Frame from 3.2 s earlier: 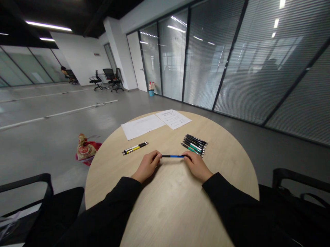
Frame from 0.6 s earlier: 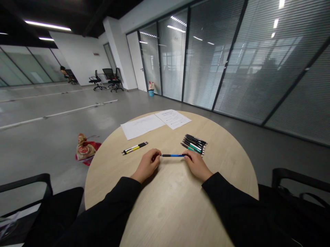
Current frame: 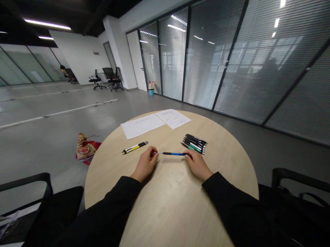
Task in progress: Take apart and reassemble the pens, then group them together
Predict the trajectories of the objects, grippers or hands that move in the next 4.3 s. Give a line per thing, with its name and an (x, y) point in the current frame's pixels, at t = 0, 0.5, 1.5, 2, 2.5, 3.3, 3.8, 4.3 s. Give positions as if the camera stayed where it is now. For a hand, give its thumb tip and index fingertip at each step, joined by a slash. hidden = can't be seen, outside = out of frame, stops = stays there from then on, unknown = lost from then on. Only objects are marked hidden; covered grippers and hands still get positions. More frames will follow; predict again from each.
thin ink refill: hidden hidden hidden (159, 150) (158, 149) (150, 146) (159, 151) (161, 153)
left hand: (158, 154)/(157, 154) (155, 159)/(158, 159) (161, 154)/(161, 157) (156, 150)/(156, 154) (152, 147)/(153, 148) (145, 144)/(143, 145) (157, 149)/(154, 150) (159, 152)/(156, 152)

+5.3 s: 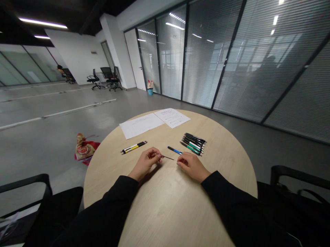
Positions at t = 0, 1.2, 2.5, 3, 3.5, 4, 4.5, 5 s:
thin ink refill: (166, 157) (173, 156) stops
left hand: (163, 155)/(160, 156) (160, 160)/(161, 160) (159, 164)/(160, 152) (158, 166)/(159, 155) (159, 165)/(159, 155) (159, 164)/(161, 155) (159, 164)/(160, 155) (161, 162)/(162, 153)
right hand: (179, 162)/(179, 164) (185, 158)/(184, 160) (185, 157)/(184, 159) (185, 157)/(183, 155) (184, 158)/(182, 154) (185, 157)/(182, 156) stops

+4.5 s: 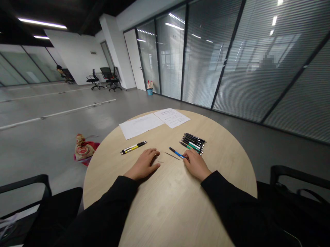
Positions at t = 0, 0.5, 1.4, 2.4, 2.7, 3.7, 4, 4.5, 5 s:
thin ink refill: (172, 156) (172, 156) (171, 156) (171, 156) (166, 149) (162, 148) (162, 148) (163, 150) (164, 150)
left hand: (159, 164)/(160, 155) (161, 162)/(162, 153) (164, 159)/(165, 154) (165, 154)/(168, 157) (160, 151)/(164, 153) (157, 152)/(159, 152) (155, 151)/(159, 151) (155, 151)/(159, 151) (159, 152)/(160, 148)

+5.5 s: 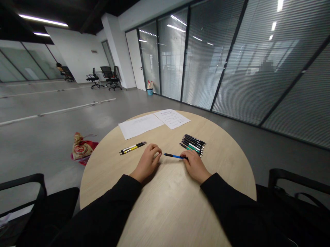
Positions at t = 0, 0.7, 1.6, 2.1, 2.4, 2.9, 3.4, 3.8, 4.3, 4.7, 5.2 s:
left hand: (161, 154)/(162, 155) (162, 155)/(163, 158) (161, 161)/(163, 161) (164, 160)/(163, 163) (159, 154)/(161, 152) (158, 150)/(157, 153) (159, 150)/(157, 154) (159, 150)/(157, 154) (159, 150)/(157, 154) (160, 151)/(158, 155) (161, 152)/(159, 156)

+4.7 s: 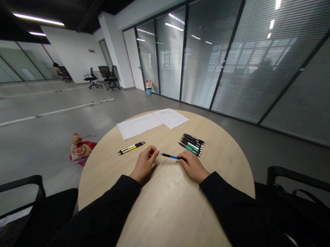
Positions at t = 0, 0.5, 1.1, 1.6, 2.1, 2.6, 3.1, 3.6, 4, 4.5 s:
left hand: (159, 151)/(157, 155) (160, 151)/(158, 155) (162, 154)/(161, 155) (162, 155)/(161, 156) (161, 155)/(161, 155) (155, 163)/(162, 162) (156, 160)/(162, 160) (158, 159)/(163, 160) (158, 158)/(160, 162) (158, 152)/(155, 160)

